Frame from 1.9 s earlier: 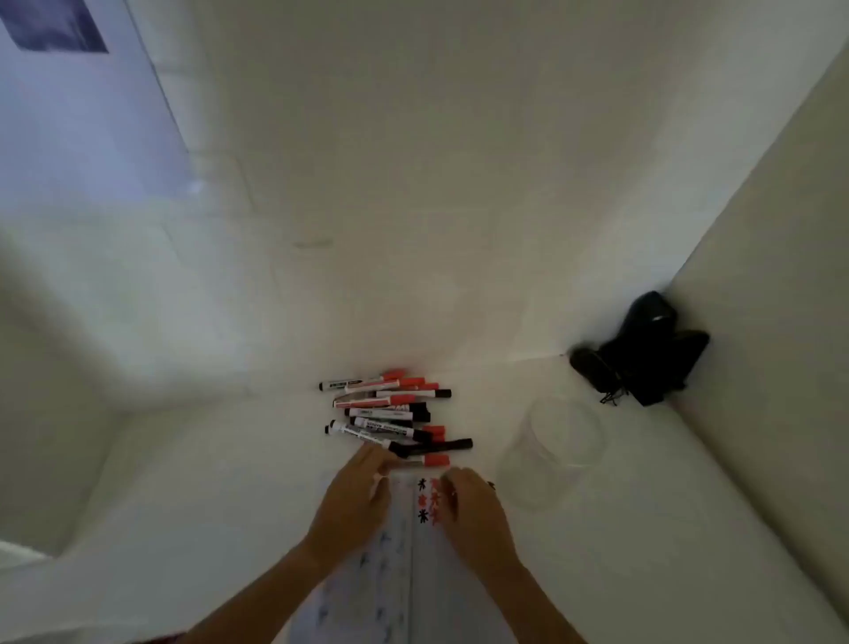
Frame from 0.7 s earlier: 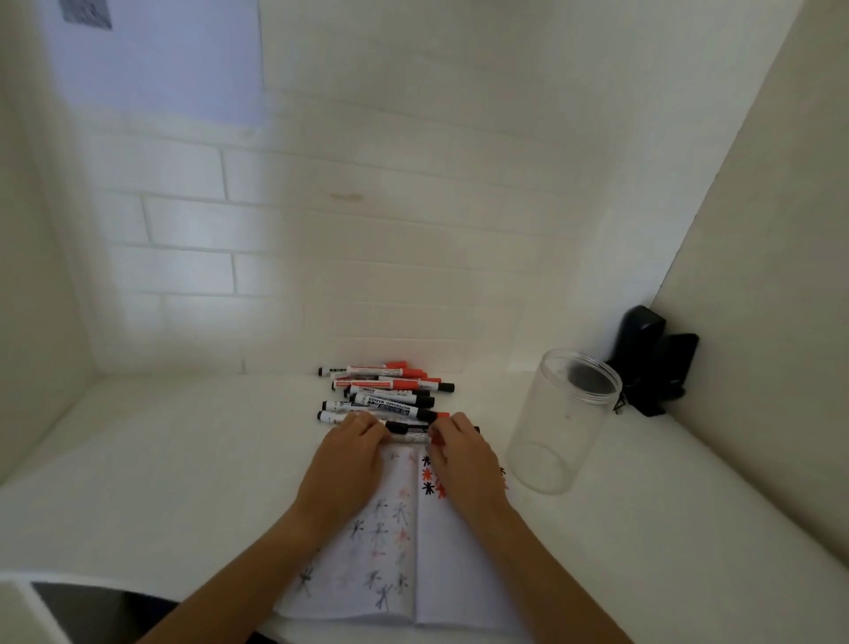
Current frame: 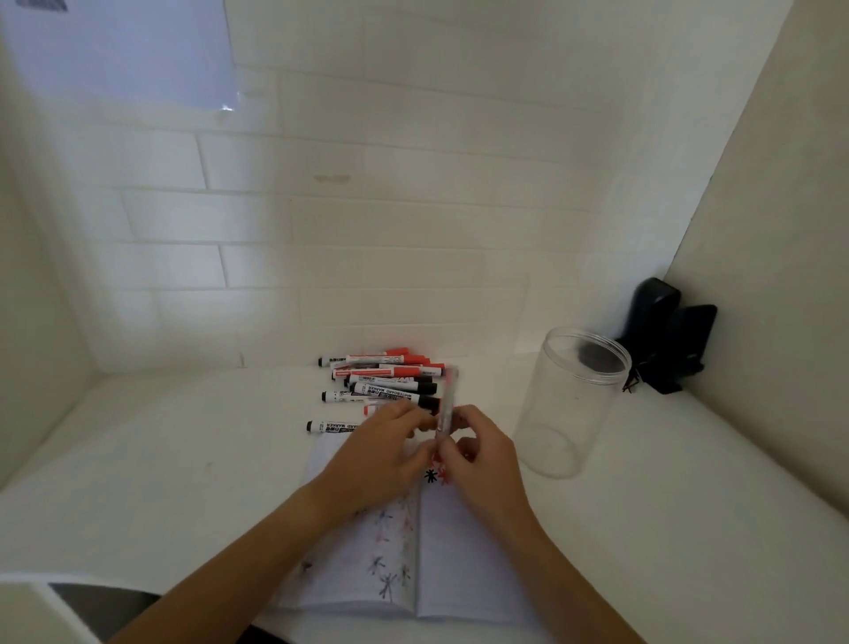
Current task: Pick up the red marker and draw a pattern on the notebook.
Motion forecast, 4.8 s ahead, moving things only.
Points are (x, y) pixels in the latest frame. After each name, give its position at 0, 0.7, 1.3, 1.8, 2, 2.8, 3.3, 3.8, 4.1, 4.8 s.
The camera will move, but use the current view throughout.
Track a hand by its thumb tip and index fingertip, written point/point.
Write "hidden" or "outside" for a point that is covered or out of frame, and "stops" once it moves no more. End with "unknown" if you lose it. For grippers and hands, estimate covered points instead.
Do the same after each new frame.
red marker with white barrel: (447, 405) (445, 450) (432, 455) (470, 427) (477, 415) (502, 457) (540, 466) (484, 476) stops
red marker cap: (433, 435) (428, 445) (424, 449) (422, 429) (414, 414) (434, 430) stops
left hand: (434, 437)/(442, 421) (431, 440)/(429, 442) (421, 439)/(423, 447) (424, 426)/(428, 412) (419, 428)/(417, 383) (426, 493)/(433, 441) (437, 513)/(434, 442) stops
right hand: (443, 434)/(439, 424) (442, 452)/(444, 448) (429, 454)/(435, 452) (473, 444)/(470, 401) (480, 441)/(463, 435) (484, 436)/(476, 433) (502, 465)/(506, 464) (446, 475)/(461, 486) (447, 479)/(462, 487) (451, 485)/(466, 493)

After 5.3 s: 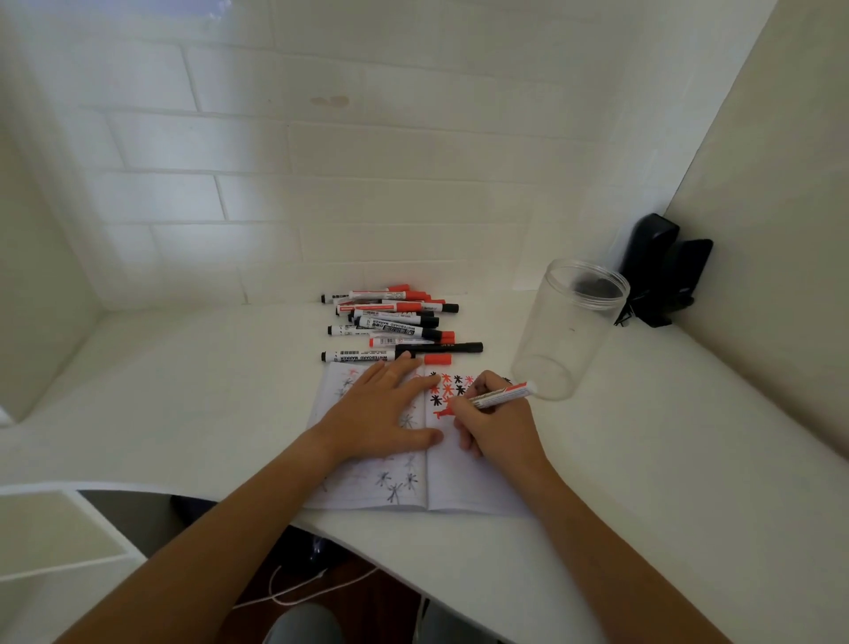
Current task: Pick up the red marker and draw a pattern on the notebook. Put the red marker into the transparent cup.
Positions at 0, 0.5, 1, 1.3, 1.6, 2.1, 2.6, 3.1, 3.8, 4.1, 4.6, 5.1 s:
red marker with white barrel: (491, 397) (484, 405) (521, 392) (535, 386) (530, 383) (518, 376) (503, 380) (488, 371) (474, 380) (468, 381) (548, 292) (571, 327)
red marker cap: (436, 359) (436, 359) (436, 359) (436, 359) (443, 360) (436, 374) (442, 379) (438, 380) (430, 384) (432, 384) (483, 333) (538, 355)
left hand: (440, 432)/(438, 371) (438, 433)/(437, 372) (439, 430)/(438, 369) (428, 360)/(435, 356) (440, 351)/(439, 350) (428, 368)/(430, 363) (427, 374)/(435, 372) (437, 382)/(441, 373) (429, 377)/(433, 372) (430, 381)/(435, 371) (424, 406)/(434, 370) (423, 404)/(434, 372)
right hand: (457, 403)/(473, 411) (452, 408)/(465, 413) (480, 395)/(493, 404) (493, 393)/(504, 402) (487, 385)/(498, 398) (491, 373)/(478, 371) (482, 379)/(481, 381) (495, 372)/(501, 374) (470, 387)/(471, 385) (474, 385)/(474, 386) (548, 305)/(567, 279) (553, 272)/(556, 271)

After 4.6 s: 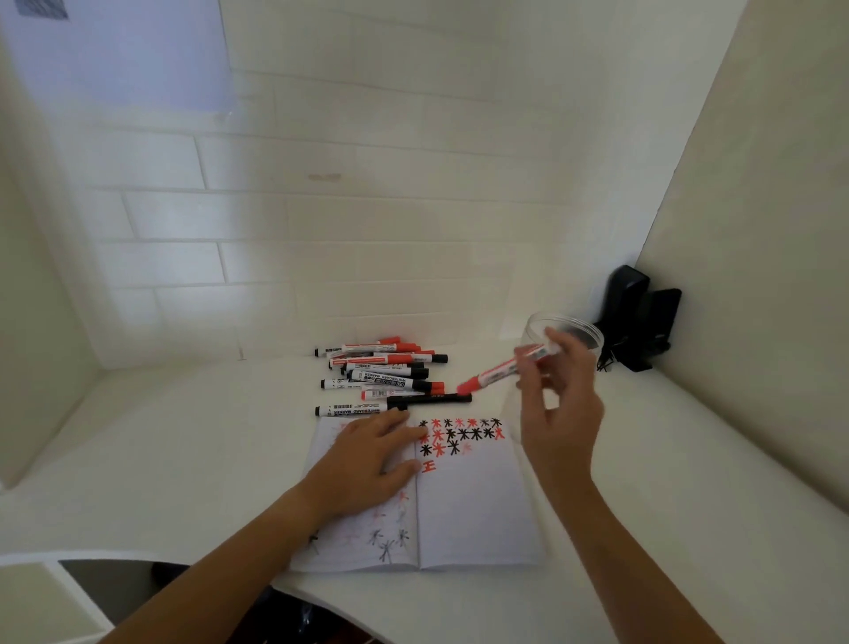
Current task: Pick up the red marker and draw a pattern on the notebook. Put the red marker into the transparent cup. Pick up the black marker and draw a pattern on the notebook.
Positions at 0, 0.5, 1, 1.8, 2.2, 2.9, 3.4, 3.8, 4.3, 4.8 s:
red marker with white barrel: (507, 368) (536, 386) (550, 407) stops
red marker cap: (468, 386) (523, 405) (536, 431) stops
black marker with white barrel: (359, 410) (359, 410) (361, 414) (430, 437) (436, 444) (446, 445) (459, 416) (472, 446) (498, 444) (496, 449)
black marker cap: hidden hidden (396, 409) (401, 422) (420, 436) (400, 419) (397, 408) stops
left hand: (415, 459)/(425, 421) (414, 457)/(424, 423) (357, 421)/(384, 389) (430, 441)/(426, 420) (423, 438)/(429, 436) (400, 422)/(408, 415) (408, 419)/(408, 393) (429, 488)/(434, 430) stops
right hand: (526, 360)/(542, 336) (532, 327)/(534, 326) (521, 343)/(540, 326) (432, 446)/(433, 433) (433, 448)/(434, 441) (437, 440)/(438, 431) (463, 438)/(441, 419) (454, 442)/(460, 436) (456, 442)/(462, 454) (455, 450)/(467, 458)

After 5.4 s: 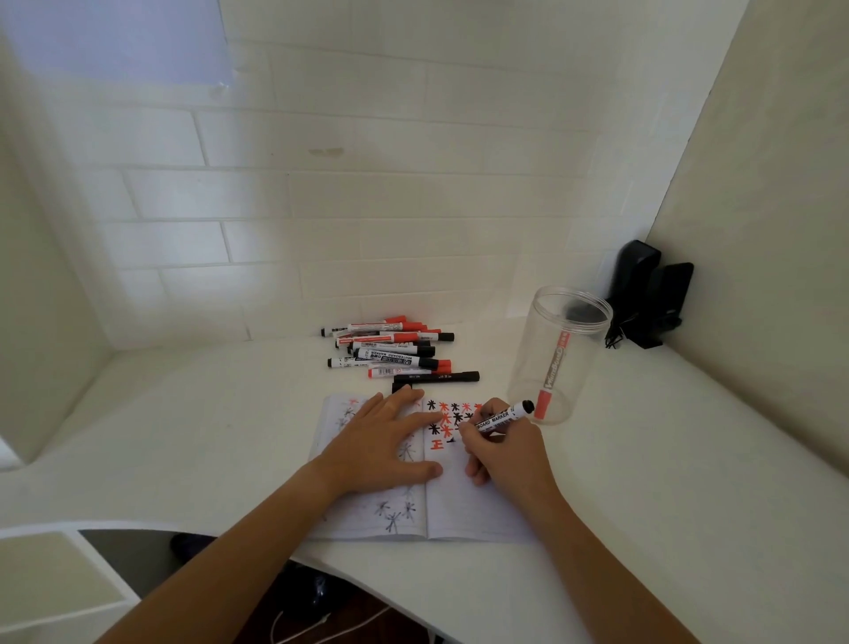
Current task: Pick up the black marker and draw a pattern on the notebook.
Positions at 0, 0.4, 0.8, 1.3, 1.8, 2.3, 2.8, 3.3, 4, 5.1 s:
black marker with white barrel: (500, 420) (501, 420) (501, 419) (497, 420) (503, 419) (517, 412) (513, 414) (507, 411) (500, 414) (474, 416)
black marker cap: (399, 388) (399, 388) (399, 388) (399, 388) (399, 388) (403, 388) (413, 397) (424, 406) (427, 406) (424, 415)
left hand: (439, 466)/(441, 409) (439, 466)/(441, 409) (439, 464)/(441, 408) (440, 465)/(440, 408) (438, 465)/(441, 408) (408, 408)/(410, 381) (399, 380)/(413, 365) (418, 408)/(421, 396) (421, 409)/(420, 398) (433, 420)/(444, 406)
right hand: (467, 425)/(476, 434) (470, 425)/(477, 436) (467, 423)/(474, 434) (461, 426)/(470, 437) (474, 429)/(478, 443) (483, 418)/(493, 432) (476, 411)/(480, 420) (481, 401)/(481, 408) (477, 402)/(477, 409) (457, 414)/(457, 410)

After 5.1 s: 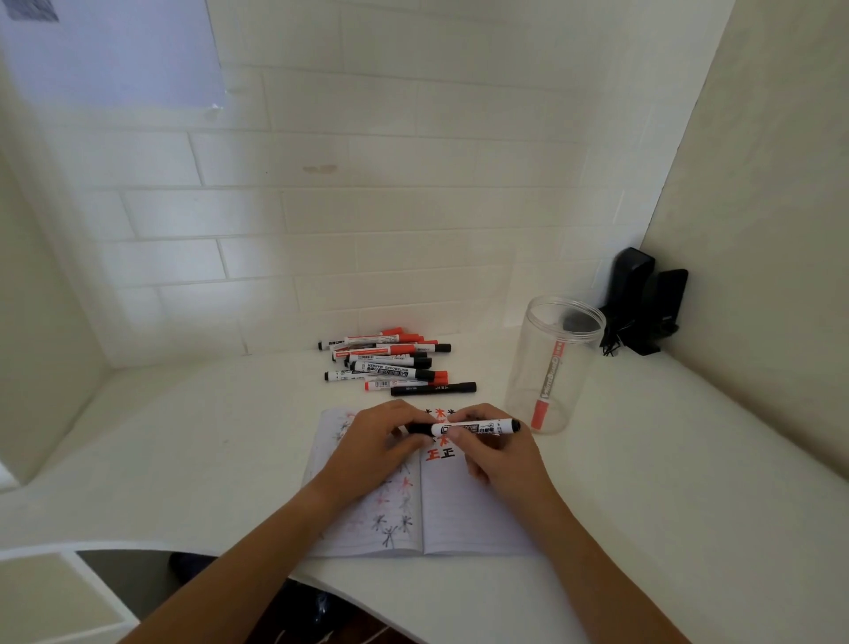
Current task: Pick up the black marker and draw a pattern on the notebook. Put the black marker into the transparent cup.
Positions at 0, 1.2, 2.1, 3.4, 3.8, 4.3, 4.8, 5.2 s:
black marker with white barrel: (470, 428) (456, 413) (572, 293) (545, 383) stops
black marker cap: (419, 428) (412, 413) (549, 318) hidden (516, 393) stops
all-black marker: (434, 389) (434, 389) (434, 389) (446, 360) (439, 423) (444, 422) (431, 440) (480, 439)
left hand: (428, 433)/(440, 418) (424, 425)/(423, 393) (427, 448)/(425, 404) (427, 446)/(424, 401) (426, 446)/(426, 404) (422, 439)/(423, 428) (416, 430)/(414, 441) (421, 436)/(425, 410)
right hand: (452, 426)/(453, 422) (472, 418)/(473, 402) (589, 278)/(586, 254) (464, 373)/(459, 359) (430, 435)/(429, 417) (482, 412)/(477, 418) (423, 444)/(423, 442) (441, 433)/(448, 430)

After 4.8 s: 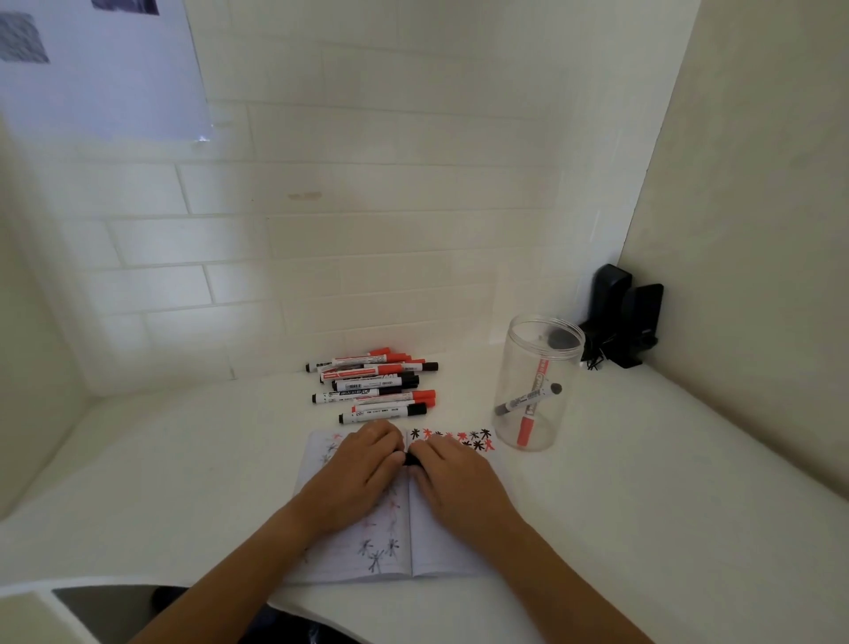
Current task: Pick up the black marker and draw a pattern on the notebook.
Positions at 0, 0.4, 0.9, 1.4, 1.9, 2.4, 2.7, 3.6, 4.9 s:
all-black marker: (418, 459) (467, 457) (472, 468) (492, 455) (465, 440) (493, 444) (489, 446) stops
left hand: (403, 450)/(402, 461) (408, 456)/(412, 429) (416, 465)/(412, 419) (415, 465)/(408, 419) (423, 485)/(419, 428) stops
right hand: (411, 464)/(411, 462) (428, 452)/(436, 449) (424, 451)/(429, 442) (460, 442)/(468, 428) (482, 436)/(463, 409) (457, 443)/(458, 447) (458, 450)/(475, 459) stops

